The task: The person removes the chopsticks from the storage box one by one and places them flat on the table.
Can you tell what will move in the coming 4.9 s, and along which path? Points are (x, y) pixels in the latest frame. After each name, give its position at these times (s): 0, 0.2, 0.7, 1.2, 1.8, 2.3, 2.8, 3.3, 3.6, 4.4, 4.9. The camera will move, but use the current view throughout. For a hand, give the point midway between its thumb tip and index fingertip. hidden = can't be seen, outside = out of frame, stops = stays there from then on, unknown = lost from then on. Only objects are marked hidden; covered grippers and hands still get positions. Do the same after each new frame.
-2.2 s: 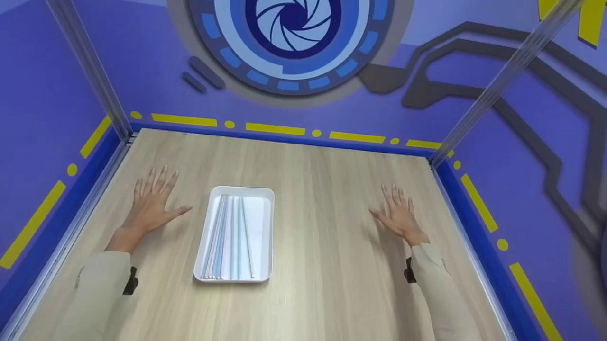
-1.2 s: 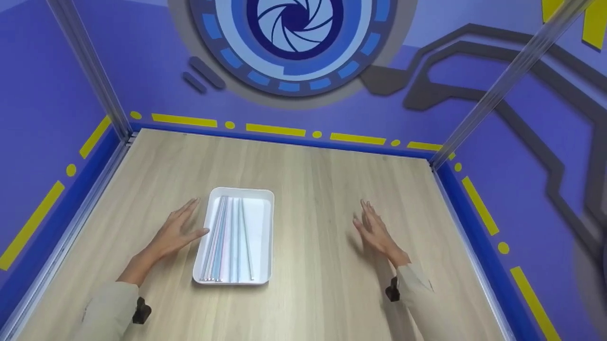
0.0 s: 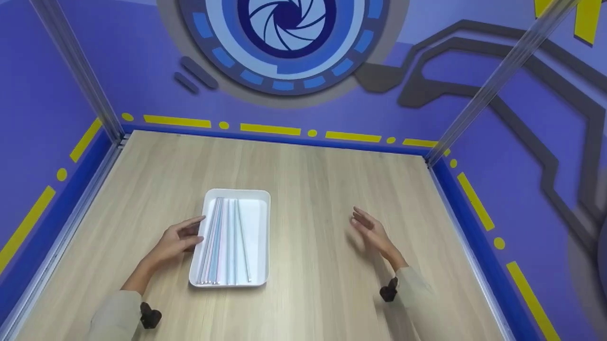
white plastic storage tray: (231, 238) (232, 238) (245, 232) (262, 228) stops
pale green chopstick: (244, 240) (244, 240) (244, 240) (244, 240) (244, 240) (244, 240) (244, 240) (273, 227) (273, 228) (275, 223) (284, 218)
left hand: (209, 231) (208, 231) (220, 226) (236, 220) stops
right hand: (356, 218) (355, 217) (350, 215) (340, 211) (319, 205) (286, 206) (276, 220) (274, 224) (275, 224) (278, 215) (287, 211)

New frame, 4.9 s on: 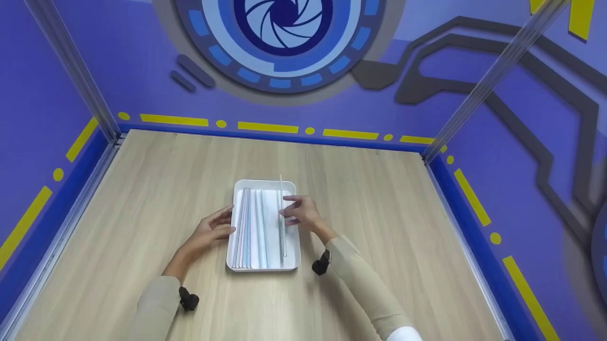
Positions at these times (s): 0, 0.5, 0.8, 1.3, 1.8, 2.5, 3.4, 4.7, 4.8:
pale green chopstick: (283, 215) (304, 213) (308, 221) stops
right hand: (286, 209) (306, 209) (310, 214) (310, 218) (309, 219) (313, 205) (274, 218) (269, 223) (269, 222)

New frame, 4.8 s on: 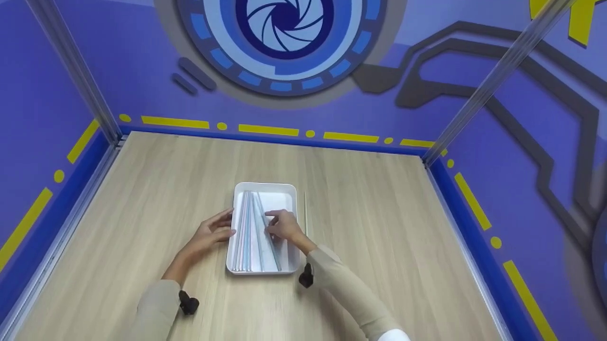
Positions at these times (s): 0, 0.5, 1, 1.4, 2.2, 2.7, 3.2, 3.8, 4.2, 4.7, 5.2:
pale blue-green chopstick: (267, 231) (269, 228) (276, 223) (286, 220) (309, 219) (313, 226) stops
right hand: (269, 225) (272, 220) (278, 216) (290, 212) (313, 214) (315, 219) (314, 220) (314, 221) (314, 222) (319, 216) (301, 208)

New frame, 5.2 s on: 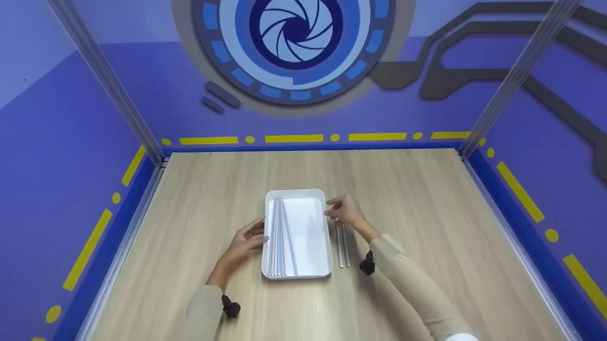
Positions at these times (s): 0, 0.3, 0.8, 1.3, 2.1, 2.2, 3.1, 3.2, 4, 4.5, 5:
pale blue chopstick: (289, 236) (289, 236) (289, 236) (289, 236) (293, 236) (294, 236) (303, 231) (304, 227) (331, 217) (346, 220) (351, 226)
right hand: (329, 212) (311, 218) (292, 231) (291, 231) (296, 233) (297, 233) (305, 221) (307, 219) (334, 211) (349, 215) (354, 220)

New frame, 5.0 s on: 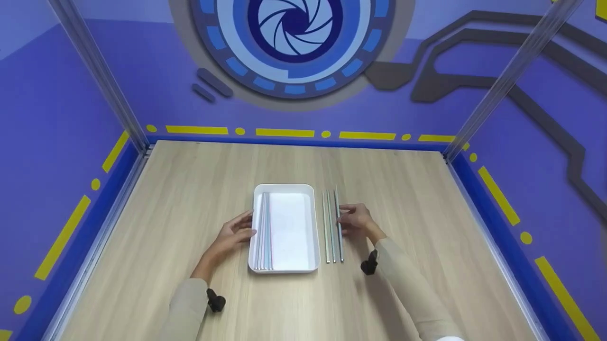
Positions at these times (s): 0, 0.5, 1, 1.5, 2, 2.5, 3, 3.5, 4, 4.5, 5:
pale pink chopstick: (270, 231) (270, 231) (270, 231) (270, 231) (270, 231) (270, 231) (270, 231) (270, 231) (275, 231) (281, 230) (287, 230)
right hand: (342, 217) (342, 218) (341, 220) (341, 219) (336, 212) (307, 209) (281, 221) (276, 224) (277, 224) (282, 224) (288, 221)

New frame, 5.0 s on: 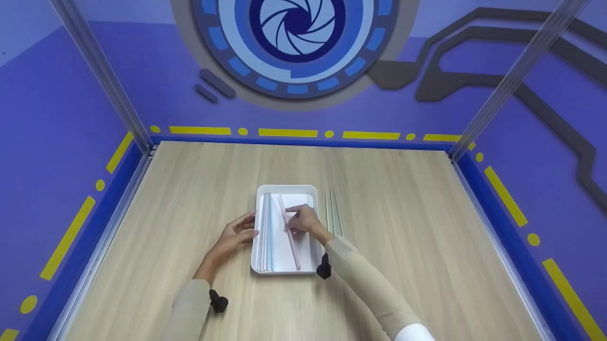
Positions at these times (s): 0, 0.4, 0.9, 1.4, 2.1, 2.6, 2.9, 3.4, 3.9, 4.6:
pale pink chopstick: (289, 231) (291, 230) (302, 221) (323, 217) (354, 225) stops
right hand: (290, 221) (294, 218) (304, 213) (325, 209) (355, 218) (355, 220) (354, 220) (356, 217) (338, 205) (294, 210)

